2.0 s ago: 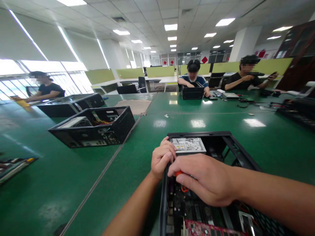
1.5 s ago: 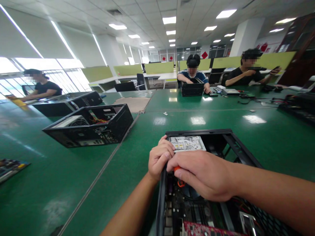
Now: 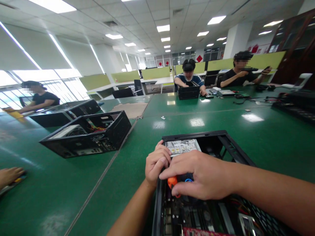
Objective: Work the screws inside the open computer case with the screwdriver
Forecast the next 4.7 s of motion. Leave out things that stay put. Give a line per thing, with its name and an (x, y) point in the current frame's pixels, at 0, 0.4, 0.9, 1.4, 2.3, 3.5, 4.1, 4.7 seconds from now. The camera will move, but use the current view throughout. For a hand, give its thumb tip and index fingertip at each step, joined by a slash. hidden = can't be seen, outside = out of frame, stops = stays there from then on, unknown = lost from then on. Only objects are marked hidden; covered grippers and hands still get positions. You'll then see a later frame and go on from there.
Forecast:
orange and black screwdriver: (173, 185) (175, 159) (176, 158) (176, 157) (176, 158) (174, 159) (197, 169) (199, 170)
right hand: (173, 196)/(160, 188) (179, 159)/(166, 154) (178, 158)/(170, 156) (178, 158)/(170, 158) (174, 160)/(171, 160) (176, 159)/(166, 156) (200, 166)/(187, 168) (203, 169)/(189, 167)

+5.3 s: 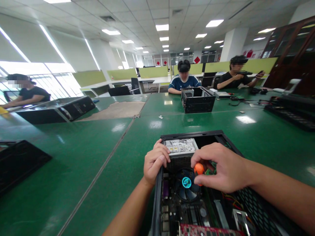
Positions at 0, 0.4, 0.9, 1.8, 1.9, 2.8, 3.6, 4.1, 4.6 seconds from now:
orange and black screwdriver: (199, 172) (202, 173) (190, 171) (180, 179) (180, 179) (184, 181) (194, 148) (192, 152) (193, 151)
right hand: (197, 182)/(195, 174) (203, 179)/(195, 177) (195, 174)/(186, 164) (186, 181)/(177, 174) (185, 185)/(178, 176) (185, 188)/(176, 178) (196, 146)/(188, 142) (192, 153)/(187, 148) (194, 151)/(189, 148)

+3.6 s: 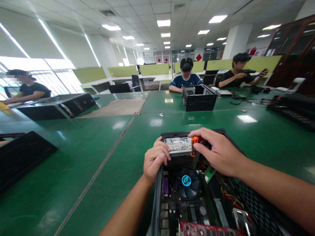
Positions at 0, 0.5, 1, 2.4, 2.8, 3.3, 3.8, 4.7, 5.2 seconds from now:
orange and black screwdriver: (194, 146) (193, 150) (194, 150) (180, 155) (178, 156) (175, 154) (175, 154) (181, 157) (179, 175)
left hand: (164, 153)/(165, 168) (164, 153)/(165, 168) (164, 154)/(165, 168) (164, 154)/(165, 169) (164, 154)/(165, 169) (164, 154)/(165, 169) (164, 153)/(165, 168) (164, 153)/(165, 168) (164, 176)/(165, 186)
right hand: (196, 144)/(189, 140) (192, 151)/(188, 146) (195, 150)/(189, 146) (185, 155)/(180, 148) (182, 156)/(177, 150) (175, 155)/(170, 150) (175, 162)/(166, 151) (182, 159)/(172, 150) (183, 180)/(171, 172)

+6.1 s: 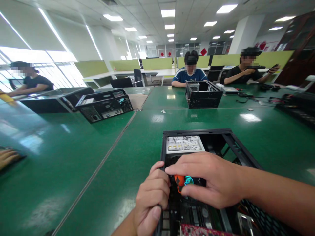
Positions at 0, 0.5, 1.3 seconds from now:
orange and black screwdriver: (180, 182) (183, 182) (213, 174)
right hand: (184, 195)/(165, 175) (185, 185)/(169, 176) (218, 175)/(204, 166)

